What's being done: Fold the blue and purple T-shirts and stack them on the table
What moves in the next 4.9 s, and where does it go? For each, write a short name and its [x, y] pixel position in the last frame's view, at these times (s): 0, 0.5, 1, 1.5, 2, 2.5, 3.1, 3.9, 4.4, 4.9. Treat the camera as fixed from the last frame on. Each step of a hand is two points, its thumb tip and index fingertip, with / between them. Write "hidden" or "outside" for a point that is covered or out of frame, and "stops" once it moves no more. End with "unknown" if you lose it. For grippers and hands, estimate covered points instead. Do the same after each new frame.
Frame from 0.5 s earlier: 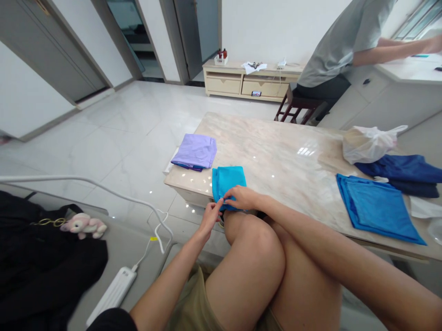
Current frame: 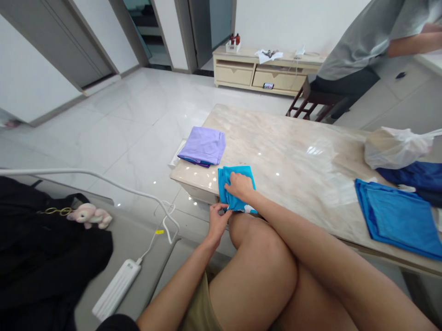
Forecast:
turquoise T-shirt with white print: [236, 187] [232, 188] [226, 193] [217, 193] [208, 177] [212, 170] [192, 125] [198, 144] [200, 140] [200, 140]
right hand: [227, 183]/[232, 180] [221, 183]/[223, 183] [231, 186]/[231, 186] [240, 187]/[239, 186] [240, 176]/[241, 194] [238, 177]/[237, 180] [241, 173]/[237, 180] [237, 176]/[237, 182] [291, 176]/[288, 170] [296, 316]/[305, 291]

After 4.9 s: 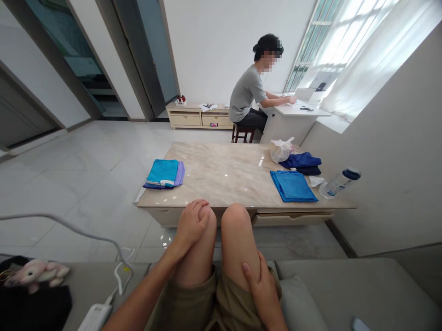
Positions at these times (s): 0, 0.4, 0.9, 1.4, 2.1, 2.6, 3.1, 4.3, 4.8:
blue Yantai Marathon T-shirt: [293, 186] [293, 186] [293, 186] [293, 186] [293, 186] [293, 186] [290, 180] [228, 204] [214, 189]
left hand: [206, 211]/[210, 205] [211, 238]/[211, 215] [213, 237]/[212, 215] [213, 237]/[213, 213] [219, 217]/[220, 210] unknown
right hand: [245, 261]/[253, 248] [261, 233]/[258, 238] [252, 232]/[248, 253] [238, 234]/[241, 252] [237, 233]/[240, 250] [278, 198]/[278, 197] [295, 185]/[296, 187] [241, 205]/[242, 198] [256, 177]/[251, 178]

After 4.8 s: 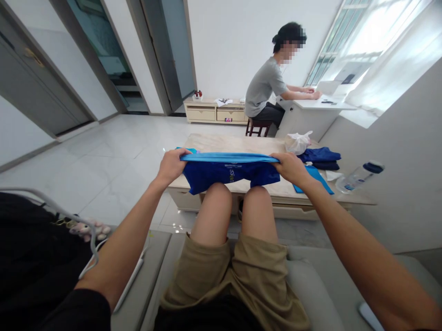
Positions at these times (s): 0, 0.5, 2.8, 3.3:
blue Yantai Marathon T-shirt: [231, 171] [235, 177] [246, 148] [236, 170]
left hand: [186, 159]/[192, 155] [197, 160]/[191, 166] [215, 162]/[216, 165] [215, 181]/[213, 181]
right hand: [271, 161]/[266, 162] [282, 171]/[278, 173] [280, 156]/[276, 157] [275, 177]/[269, 173]

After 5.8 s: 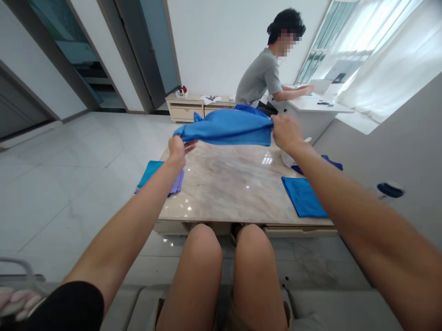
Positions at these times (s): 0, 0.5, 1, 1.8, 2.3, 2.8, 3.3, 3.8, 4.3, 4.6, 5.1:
blue Yantai Marathon T-shirt: [228, 127] [230, 163] [230, 183] [228, 164] [227, 155] [228, 165] [228, 183] [226, 186] [223, 189] [224, 188] [226, 185]
left hand: [180, 135]/[185, 133] [197, 183]/[199, 185] [195, 214]/[187, 216] [211, 170]/[207, 163] [213, 158]/[209, 152] [210, 177]/[206, 168] [205, 205]/[200, 193] [201, 215]/[197, 202] [200, 203]/[199, 197] [207, 190]/[205, 181] [208, 183]/[205, 174]
right hand: [276, 124]/[272, 121] [259, 181]/[259, 173] [263, 204]/[266, 206] [242, 170]/[245, 164] [239, 158]/[244, 152] [244, 178]/[250, 170] [251, 212]/[255, 201] [264, 225]/[261, 221] [256, 206]/[253, 199] [243, 192]/[249, 183] [250, 185]/[254, 176]

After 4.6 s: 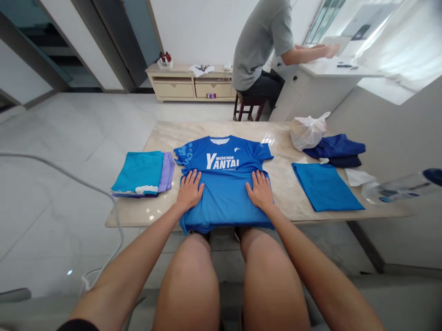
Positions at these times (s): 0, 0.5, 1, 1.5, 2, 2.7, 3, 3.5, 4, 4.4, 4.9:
left hand: [203, 185]/[200, 173] [203, 177]/[199, 165] [200, 210]/[197, 201] [190, 200]/[190, 203] [188, 202]/[194, 193] stops
right hand: [246, 184]/[252, 173] [255, 176]/[258, 165] [262, 208]/[264, 201] [261, 194]/[261, 199] [260, 195]/[258, 186] stops

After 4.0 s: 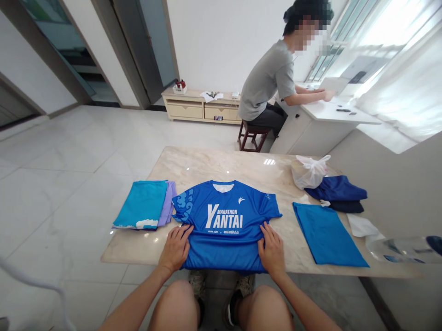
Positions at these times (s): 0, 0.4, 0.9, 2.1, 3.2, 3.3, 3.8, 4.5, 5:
blue Yantai Marathon T-shirt: [224, 225] [224, 225] [224, 226] [226, 227] [233, 226] [233, 226] [232, 230] [232, 228] [223, 227]
left hand: [185, 240]/[194, 227] [185, 240]/[194, 228] [185, 240]/[194, 228] [185, 242]/[195, 228] [185, 222]/[188, 209] stops
right hand: [263, 238]/[260, 226] [263, 238]/[259, 226] [263, 238]/[259, 226] [240, 223]/[237, 211] [266, 219]/[268, 209] [271, 220]/[273, 210] [286, 219]/[297, 222] [285, 214]/[287, 212] [252, 216]/[248, 212]

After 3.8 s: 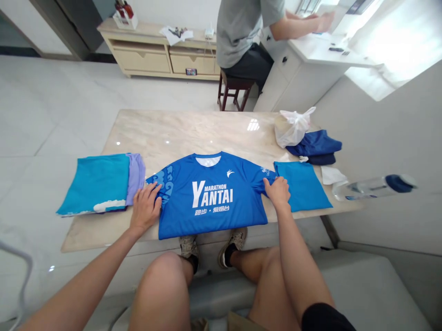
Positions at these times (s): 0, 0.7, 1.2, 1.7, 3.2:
blue Yantai Marathon T-shirt: [213, 197] [212, 195] [203, 196] [209, 197] [207, 196]
right hand: [265, 179]/[275, 180] [264, 175]/[267, 173] [232, 181]/[228, 177] [235, 183]/[238, 171] [229, 187]/[230, 173]

